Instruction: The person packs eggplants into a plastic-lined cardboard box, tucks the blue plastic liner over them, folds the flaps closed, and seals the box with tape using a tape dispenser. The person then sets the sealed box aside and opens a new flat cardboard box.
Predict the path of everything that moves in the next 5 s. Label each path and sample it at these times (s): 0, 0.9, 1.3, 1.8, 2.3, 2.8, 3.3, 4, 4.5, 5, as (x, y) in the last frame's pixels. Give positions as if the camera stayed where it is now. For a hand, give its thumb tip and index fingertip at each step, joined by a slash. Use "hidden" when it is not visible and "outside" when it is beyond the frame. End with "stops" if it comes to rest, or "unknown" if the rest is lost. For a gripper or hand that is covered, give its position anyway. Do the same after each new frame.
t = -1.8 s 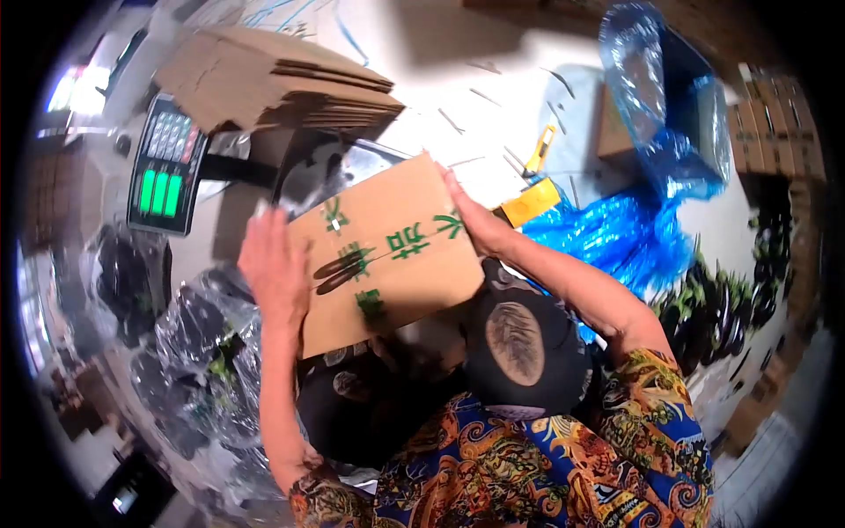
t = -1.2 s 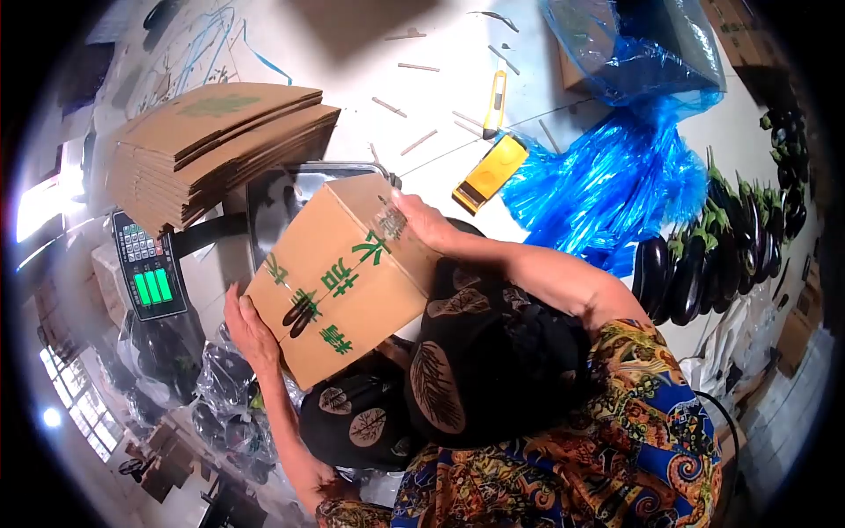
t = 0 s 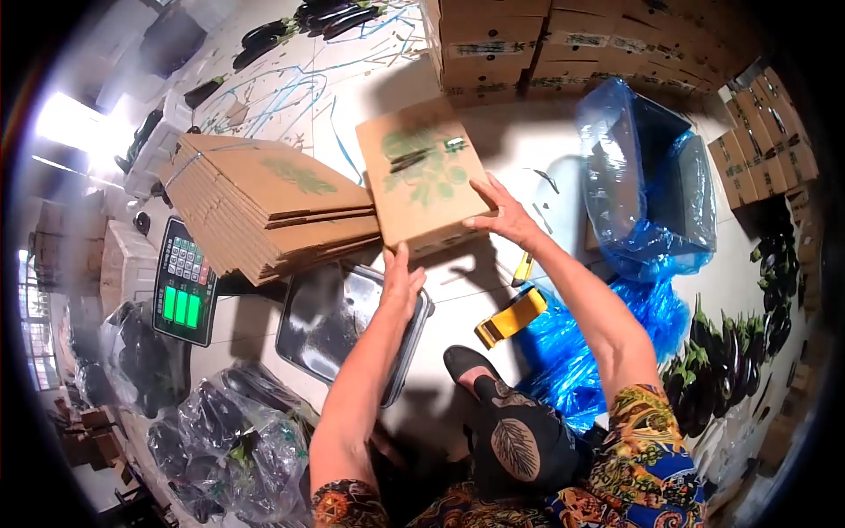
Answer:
sealed cardboard box with green print: (425, 174) (405, 140) stops
foldable empty cardboard box: hidden (269, 181) (230, 188) (241, 178) (212, 226) (176, 299) (194, 257) (263, 238) (396, 304) (263, 418)
stack of flattened cardboard boxes: (264, 205) (261, 207) (247, 210) (231, 218) (224, 222) (176, 269) (192, 238) (181, 248) stops
left hand: (401, 239)/(393, 244) (394, 267)/(395, 261) (325, 279)/(330, 267) (303, 276)/(309, 263) (321, 272)/(322, 263) (264, 283)/(264, 270) (202, 207)/(182, 184) (198, 171)/(200, 160) (328, 271)/(330, 261) outside
right hand: (465, 224)/(477, 179) (347, 209)/(347, 188) (260, 222)/(271, 199) (276, 176)/(257, 160) (225, 216)/(222, 205) (236, 325)/(193, 299) (276, 302)/(216, 264) (353, 328)/(279, 279) (538, 369)/(515, 349) (625, 408)/(622, 375)

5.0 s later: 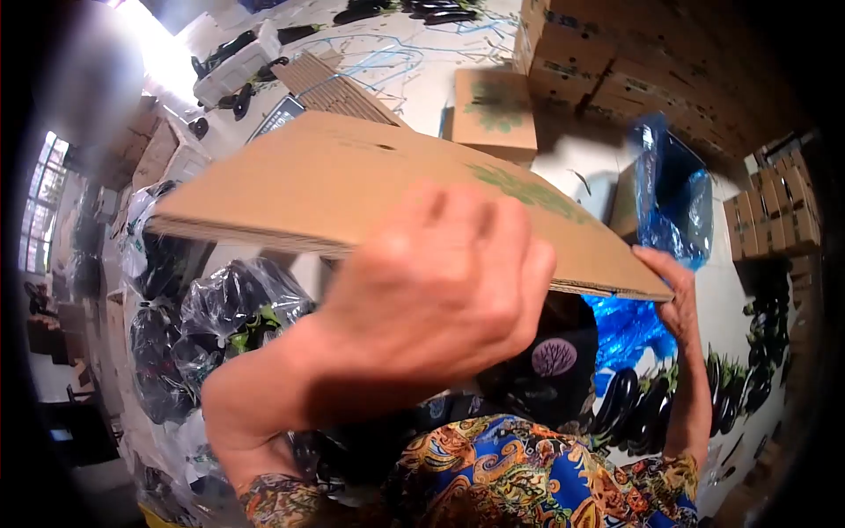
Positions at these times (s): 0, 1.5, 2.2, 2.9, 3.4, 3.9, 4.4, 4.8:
foldable empty cardboard box: (409, 185) (363, 288) (378, 252) (406, 280) (425, 299) (429, 286) stops
stack of flattened cardboard boxes: (337, 92) (337, 92) (337, 92) (337, 92) (337, 92) (337, 92) (364, 117) (359, 120)
yellow utility knife: (557, 236) (557, 236) (557, 236) (557, 236) (557, 236) (557, 236) (562, 222) (508, 115)
left hand: (472, 266)/(480, 249) (269, 207)/(233, 192) (272, 301)/(253, 248) (292, 286)/(279, 269) (371, 306)/(341, 314) (279, 144)/(277, 148) (306, 85)/(300, 65) (311, 89)/(308, 86)
right hand: (643, 279)/(640, 253) (384, 345)/(388, 306) (431, 217)/(440, 213) (411, 201)/(412, 195) (408, 213)/(405, 206) (572, 224)/(582, 234) (559, 234)/(569, 235) (511, 127)/(523, 129)

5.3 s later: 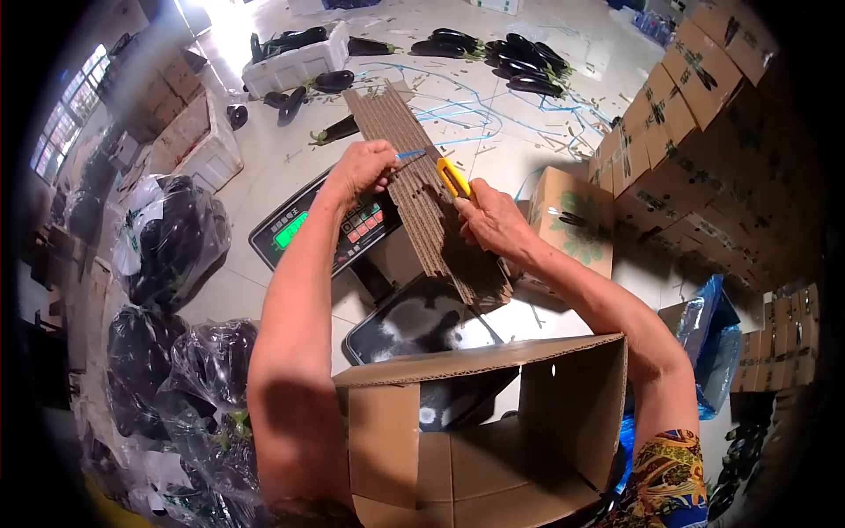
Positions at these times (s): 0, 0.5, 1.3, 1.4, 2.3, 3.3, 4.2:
foldable empty cardboard box: (482, 436) (482, 436) (482, 436) (482, 436) (469, 447) (472, 452) (463, 429)
yellow utility knife: (453, 178) (427, 178) (605, 272) (611, 307) (614, 371) stops
left hand: (397, 159)/(395, 166) (389, 170)/(391, 174) (307, 232)/(318, 215) (318, 307)/(329, 263) (417, 407)/(366, 345) (373, 385)/(351, 345) (372, 380)/(369, 365)
right hand: (457, 200)/(468, 204) (443, 202)/(454, 194) (601, 277)/(599, 283) (604, 322)/(606, 325) (532, 455)/(522, 430) (537, 458)/(564, 403) (512, 429)/(536, 371)

